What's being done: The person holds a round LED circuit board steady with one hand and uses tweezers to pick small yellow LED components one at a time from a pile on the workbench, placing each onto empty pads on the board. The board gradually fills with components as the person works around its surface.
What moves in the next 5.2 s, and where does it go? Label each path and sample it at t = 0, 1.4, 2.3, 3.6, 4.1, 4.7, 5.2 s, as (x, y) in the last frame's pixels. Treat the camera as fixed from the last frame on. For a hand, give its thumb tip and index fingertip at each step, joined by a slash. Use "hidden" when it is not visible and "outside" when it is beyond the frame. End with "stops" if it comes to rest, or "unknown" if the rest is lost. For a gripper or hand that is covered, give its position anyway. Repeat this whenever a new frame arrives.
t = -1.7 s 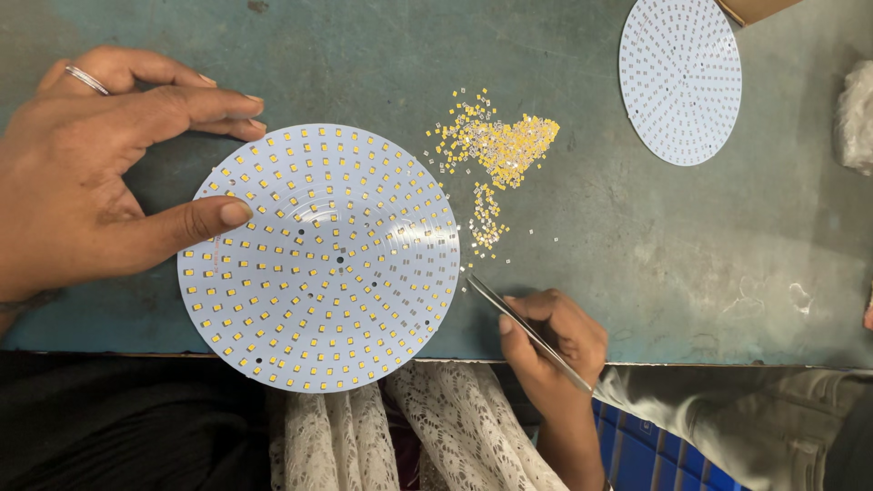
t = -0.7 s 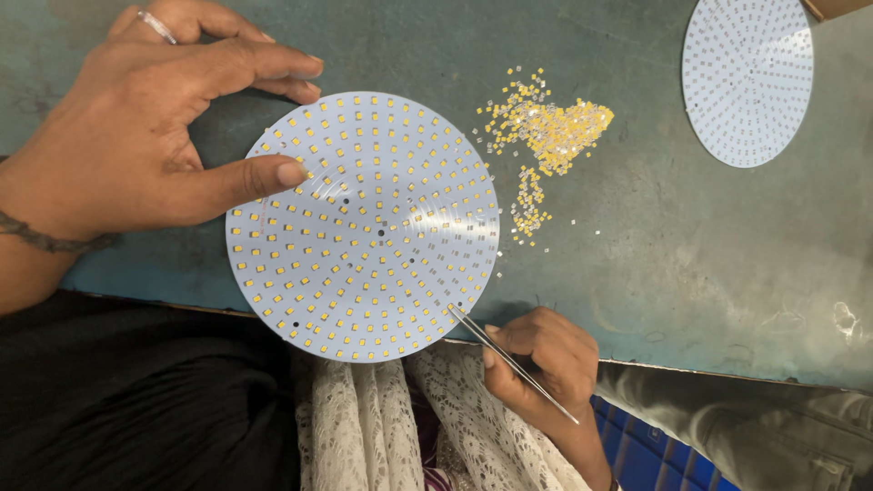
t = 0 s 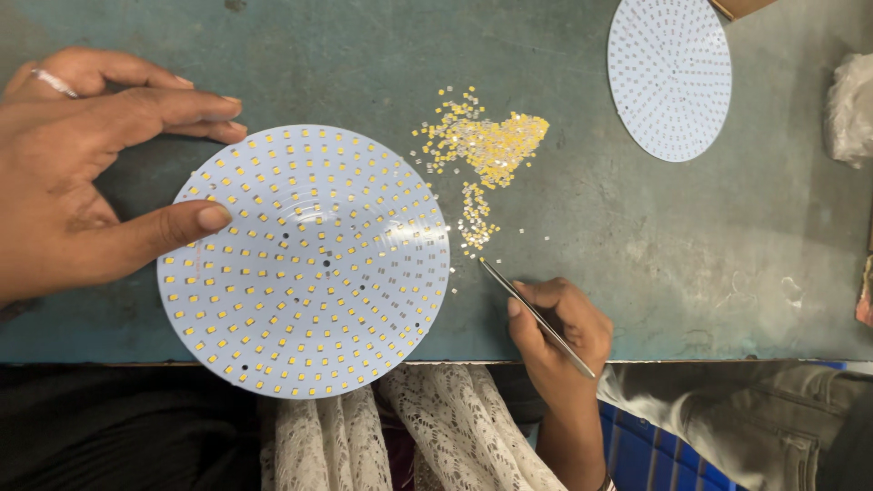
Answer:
metal tweezers: (537, 319) (530, 316) (492, 383) (489, 352) (493, 345) (534, 302) (534, 307)
left hand: (234, 228)/(228, 111) (243, 221)/(233, 113) (245, 220)/(241, 113) (255, 214)/(251, 106) (255, 217)/(252, 109) (238, 223)/(228, 116) (238, 227)/(229, 115)
right hand: (513, 297)/(525, 295) (502, 296)/(514, 289) (455, 352)/(474, 350) (457, 332)/(480, 335) (460, 333)/(481, 331) (507, 287)/(517, 276) (505, 295)/(517, 284)

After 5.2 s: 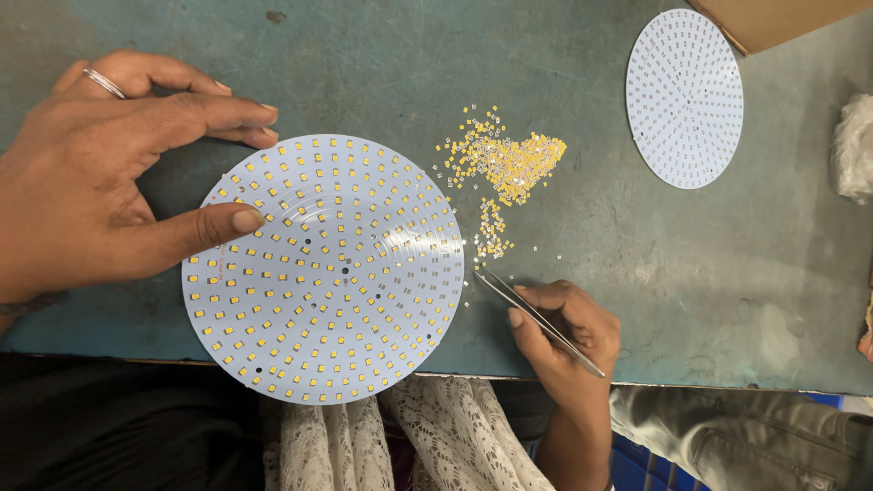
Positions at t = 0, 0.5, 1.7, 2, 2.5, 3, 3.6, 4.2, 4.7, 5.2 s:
metal tweezers: (542, 322) (561, 348) (582, 331) (520, 342) (537, 341) (545, 319) (495, 342) (468, 382) (443, 388) (441, 389)
round board with yellow LEDs: (323, 269) (322, 269) (329, 264) (340, 259) (332, 264) (329, 265) (343, 260) stops
left hand: (262, 228)/(260, 118) (263, 228)/(259, 122) (266, 221)/(265, 119) (279, 221)/(278, 130) (275, 220)/(271, 129) (272, 220)/(268, 129) (282, 218)/(283, 124) (284, 216)/(287, 113) stops
right hand: (513, 308)/(526, 297) (534, 327)/(546, 330) (550, 310)/(560, 307) (487, 332)/(508, 330) (502, 321)/(516, 318) (517, 302)/(533, 297) (457, 332)/(483, 327) (435, 356)/(458, 360) (416, 362)/(439, 367) (413, 363)/(435, 366)

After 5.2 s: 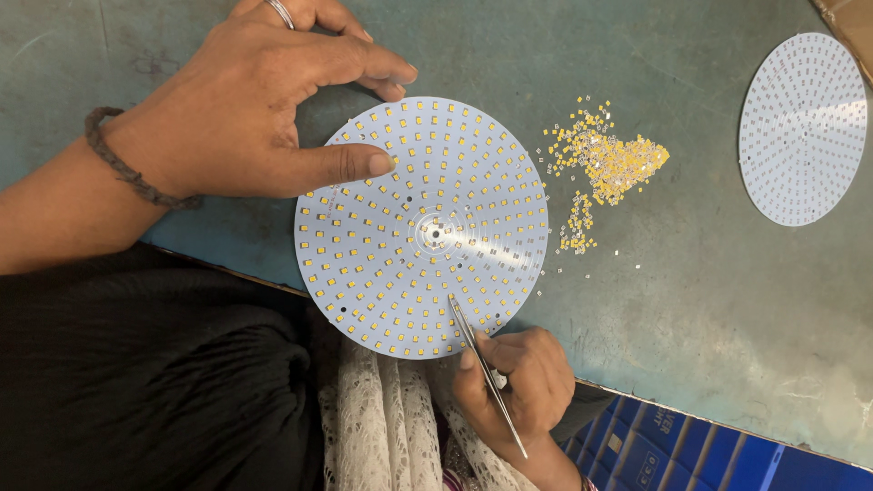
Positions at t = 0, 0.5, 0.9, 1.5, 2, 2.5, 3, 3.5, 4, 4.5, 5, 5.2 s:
metal tweezers: (488, 376) (485, 379) (627, 367) (538, 325) (575, 363) (609, 279) (601, 280) (602, 293) (512, 315) (501, 314) (630, 328) (619, 327)
round board with yellow LEDs: (421, 228) (421, 227) (424, 225) (400, 142) (410, 172) (402, 197) (399, 201) (413, 195) (434, 189) (427, 191) (399, 191) (395, 191)
left hand: (385, 176)/(402, 81) (389, 177)/(406, 82) (351, 72)/(309, 32) outside (434, 56)/outside (410, 127)/(435, 26) (409, 137)/(430, 46) (423, 135)/(442, 43) (450, 135)/(465, 37) (442, 136)/(458, 40) (405, 141)/(429, 47) (401, 146)/(423, 47)
right hand: (464, 346)/(486, 353) (467, 351)/(490, 358) (646, 388)/(625, 375) (573, 350)/(553, 344) (558, 344)/(568, 340) (583, 254)/(589, 245) (578, 258)/(585, 247) (572, 268)/(576, 262) (485, 282)/(503, 287) (480, 286)/(496, 285) (612, 301)/(614, 301) (602, 302)/(607, 297)

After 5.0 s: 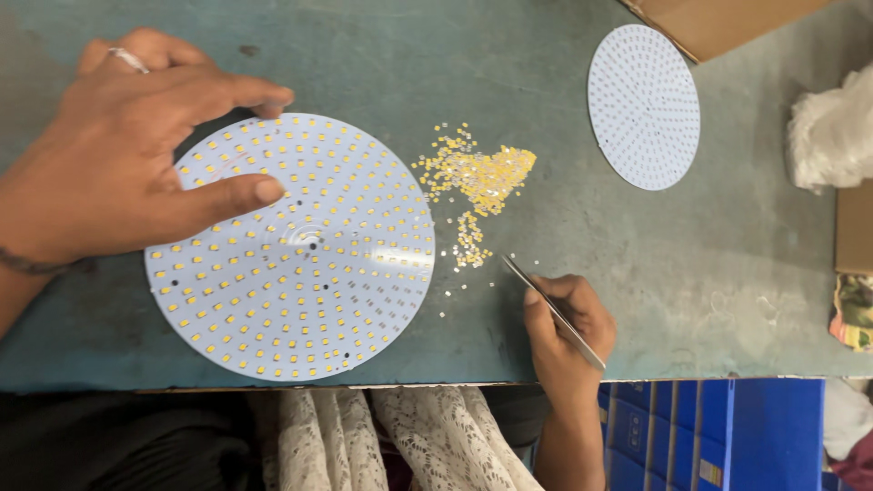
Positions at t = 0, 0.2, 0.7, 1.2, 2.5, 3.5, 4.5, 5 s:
metal tweezers: (554, 311) (543, 313) (547, 314) (456, 344) (528, 328) (524, 352) (541, 324) (543, 323)
round board with yellow LEDs: (291, 247) (288, 248) (292, 248) (314, 238) (302, 295) (311, 289) (305, 295) (307, 295)
left hand: (277, 201)/(278, 107) (276, 206)/(274, 108) (277, 207)/(275, 111) (302, 192)/(296, 98) (258, 224)/(286, 135) (277, 210)/(293, 121) (265, 219)/(289, 132) (274, 221)/(291, 134)
right hand: (533, 291)/(535, 290) (522, 295)/(526, 288) (523, 293)/(527, 288) (423, 328)/(438, 321) (498, 313)/(509, 302) (489, 338)/(507, 338) (514, 309)/(529, 308) (515, 310)/(530, 310)

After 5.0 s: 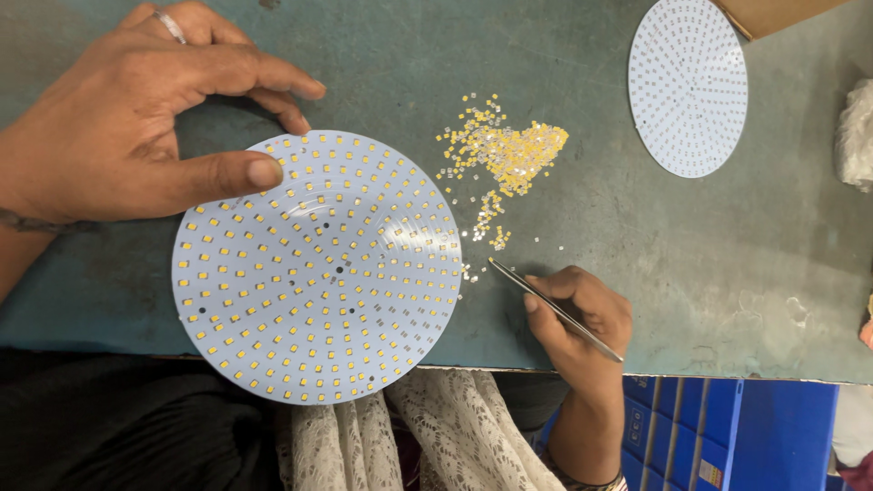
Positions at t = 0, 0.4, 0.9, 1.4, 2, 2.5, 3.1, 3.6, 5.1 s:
metal tweezers: (557, 310) (528, 352) (575, 273) (556, 307) (524, 363) (533, 353) (540, 326) (543, 328) (528, 365)
right hand: (528, 295)/(544, 296) (493, 340)/(515, 339) (552, 257)/(561, 253) (528, 290)/(540, 285) (487, 350)/(510, 349) (497, 333)/(514, 332) (510, 314)/(530, 311) (509, 317)/(528, 314) (492, 352)/(509, 345)

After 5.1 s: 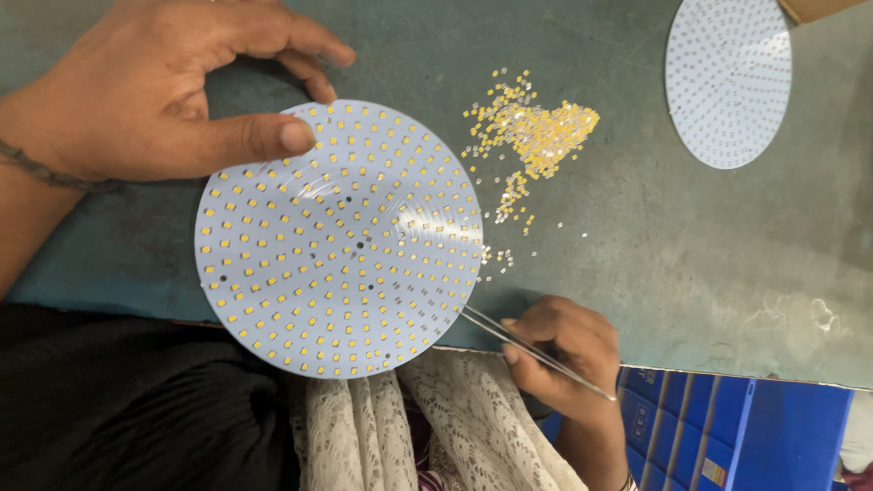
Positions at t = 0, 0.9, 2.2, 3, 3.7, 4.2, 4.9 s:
metal tweezers: (540, 353) (560, 321) (537, 358) (557, 310) (511, 344) (530, 323) (653, 322)
round board with yellow LEDs: (340, 239) (339, 241) (343, 238) (339, 241) (345, 235) (347, 233) (349, 220)
left hand: (314, 149)/(328, 53) (313, 154)/(332, 62) (324, 148)/(338, 49) (313, 158)/(331, 66) (325, 143)/(339, 50) (313, 113)/(337, 43) (577, 275)/(565, 218)
right hand: (504, 338)/(523, 332) (531, 302)/(546, 302) (501, 341)/(522, 333) (526, 293)/(542, 295) (482, 323)/(504, 324) (495, 312)/(507, 307) (625, 318)/(624, 273)

